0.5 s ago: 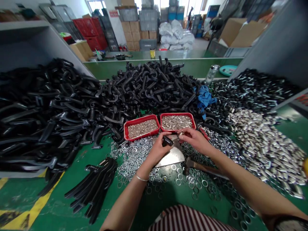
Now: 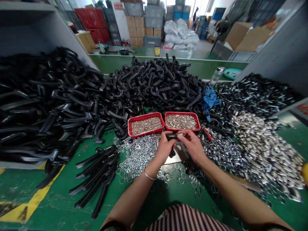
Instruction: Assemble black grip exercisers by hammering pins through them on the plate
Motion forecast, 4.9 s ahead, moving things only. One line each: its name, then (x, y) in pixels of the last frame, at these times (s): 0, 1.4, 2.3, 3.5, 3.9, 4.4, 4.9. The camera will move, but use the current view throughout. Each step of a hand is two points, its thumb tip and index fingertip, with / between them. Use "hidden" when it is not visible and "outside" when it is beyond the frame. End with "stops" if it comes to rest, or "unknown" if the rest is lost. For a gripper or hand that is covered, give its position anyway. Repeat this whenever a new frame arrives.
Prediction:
black T-headed grip handle: (171, 138) (174, 144) (167, 140) (170, 145) (172, 143) (171, 143) (171, 148)
small shiny metal sleeve: (180, 135) (167, 137) (159, 131) (163, 132) (167, 137) (165, 135) (169, 137)
left hand: (175, 141)/(171, 134) (171, 136)/(173, 138) (165, 131)/(169, 134) (170, 135)/(171, 136) (172, 137)/(172, 138) (170, 135)/(172, 137) (173, 138)/(173, 139)
right hand: (180, 135)/(181, 132) (178, 141)/(176, 141) (226, 122)/(227, 120) (177, 145)/(178, 144) (177, 139)/(177, 156) (175, 147)/(174, 151) (175, 144)/(174, 159)

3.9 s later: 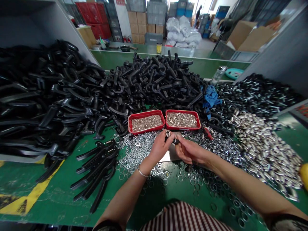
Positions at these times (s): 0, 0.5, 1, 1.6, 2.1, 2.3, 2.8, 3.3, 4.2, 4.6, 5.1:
black T-headed grip handle: (172, 141) (171, 141) (172, 146) (174, 144) (174, 150) (168, 146) (168, 146) (168, 146) (171, 147) (173, 149) (171, 146)
wooden-handled hammer: (212, 167) (212, 167) (212, 167) (212, 167) (212, 167) (213, 165) (212, 163) (211, 154) (197, 146) (195, 145) (191, 140)
small shiny metal sleeve: (168, 134) (166, 132) (170, 135) (170, 136) (175, 139) (175, 140) (175, 140) (175, 140) hidden hidden (177, 145)
left hand: (173, 135)/(173, 136) (171, 133)/(173, 134) (174, 136)/(174, 136) (173, 136)/(173, 138) (177, 142)/(174, 141) (177, 125)/(176, 125) (175, 119)/(175, 121) (171, 124)/(172, 125) (169, 138)/(166, 140) (176, 142)/(172, 142) (176, 152)/(169, 134)
right hand: (178, 137)/(178, 154) (176, 144)/(175, 148) (176, 142)/(174, 157) (177, 144)/(176, 156) (187, 155)/(183, 153) (208, 163)/(203, 163) (211, 167)/(209, 165) (209, 160)/(212, 160) (198, 153)/(195, 149) (198, 152)/(195, 149) (194, 144)/(189, 141)

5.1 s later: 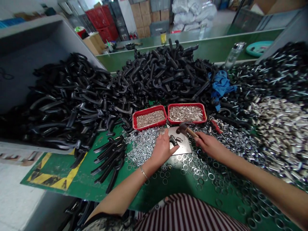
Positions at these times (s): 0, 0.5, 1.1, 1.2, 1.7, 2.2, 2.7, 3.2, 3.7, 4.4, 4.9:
black T-headed grip handle: (172, 141) (182, 148) (180, 145) (179, 147) (198, 143) (193, 140) (184, 144) (179, 143) (177, 161) (175, 150) (175, 150)
black hooked grip handle: hidden hidden hidden hidden (180, 129) (169, 137) (173, 142) (172, 135) (172, 147) (168, 142) (168, 142)
wooden-handled hammer: (193, 134) (200, 141) stops
small shiny metal sleeve: (179, 139) (183, 138) (191, 137) (186, 138) (205, 128) hidden hidden hidden hidden hidden hidden
left hand: (178, 147)/(169, 129) (178, 147)/(173, 132) (172, 99)/(173, 98) (172, 98)/(174, 97) (177, 135)/(173, 130) (173, 126)/(173, 128) (177, 128)/(181, 134) (171, 131)/(172, 130) (182, 153)/(173, 142) (175, 111)/(176, 113) (176, 113)/(175, 113)
right hand: (195, 138)/(192, 136) (183, 143)/(181, 142) (187, 137)/(186, 131) (184, 138)/(182, 135) (207, 128)/(198, 130) (191, 122)/(193, 128) (178, 129)/(185, 133) (174, 129)/(174, 132) (173, 144)/(175, 145) (184, 113)/(184, 113) (188, 122)/(188, 123)

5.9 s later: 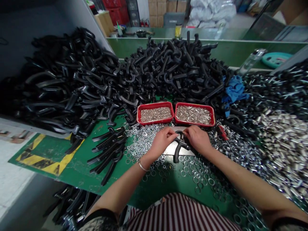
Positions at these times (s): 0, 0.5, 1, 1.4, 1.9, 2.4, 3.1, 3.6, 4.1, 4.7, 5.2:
black T-headed grip handle: (178, 150) (177, 150) (178, 150) (181, 147) (179, 145) (183, 142) (172, 137) (171, 145) stops
black hooked grip handle: (177, 133) (181, 135) (181, 135) (180, 135) (178, 133) (179, 136) (180, 143) stops
wooden-handled hammer: (207, 146) (207, 145) (205, 138) (213, 142) (211, 141) (213, 147) (216, 151) stops
red-handled pointed tool: (223, 133) (223, 133) (223, 133) (223, 133) (223, 133) (223, 133) (236, 122) (188, 124) (185, 127) (209, 114) (236, 137)
left hand: (177, 134)/(175, 136) (181, 139)/(177, 139) (183, 141)/(178, 140) (180, 148)/(177, 131) (178, 144)/(176, 126) (182, 144)/(177, 128) (176, 138)/(177, 131) (175, 142)/(173, 133) (174, 142)/(173, 133) (175, 145)/(173, 135) (147, 112)/(148, 113)
right hand: (184, 133)/(186, 133) (197, 140)/(201, 138) (205, 143)/(201, 137) (213, 145)/(212, 141) (210, 148)/(208, 139) (216, 148)/(211, 146) (228, 127)/(233, 126) (182, 125)/(183, 126) (178, 130)/(180, 129) (207, 116)/(200, 118) (183, 116)/(183, 119)

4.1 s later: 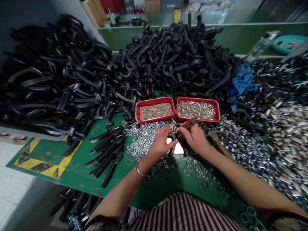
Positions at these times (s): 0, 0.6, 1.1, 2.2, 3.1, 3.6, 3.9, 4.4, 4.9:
wooden-handled hammer: (221, 148) (221, 148) (221, 148) (221, 148) (221, 148) (221, 148) (221, 148) (221, 148) (226, 143)
red-handled pointed tool: (188, 124) (216, 110) (245, 133) stops
left hand: (177, 141)/(174, 131) (177, 143)/(175, 133) (146, 109)/(147, 110) (178, 135)/(175, 135) (153, 110)/(153, 111) (154, 107)/(154, 109) (154, 106)/(154, 108) (153, 107)/(153, 108) (150, 106)/(151, 107)
right hand: (180, 128)/(182, 127) (215, 112)/(206, 114) (186, 113)/(185, 115) (164, 106)/(163, 107) (179, 136)/(179, 138) (179, 139)/(177, 139) (180, 137)/(179, 138) (184, 138)/(181, 134) (226, 149)/(231, 149)

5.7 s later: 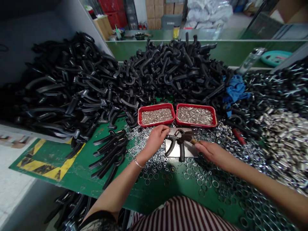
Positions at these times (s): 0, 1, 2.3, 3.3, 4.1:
wooden-handled hammer: (196, 142) (211, 140) (210, 147) (209, 147) (209, 133)
left hand: (168, 129)/(170, 130) (180, 131)/(180, 131) (150, 113)/(150, 114) (178, 126)/(179, 128) (184, 130)/(183, 130)
right hand: (195, 144)/(198, 151) (205, 141)/(205, 146) (209, 141)/(203, 147) (207, 142)/(202, 145) (208, 136)/(205, 140)

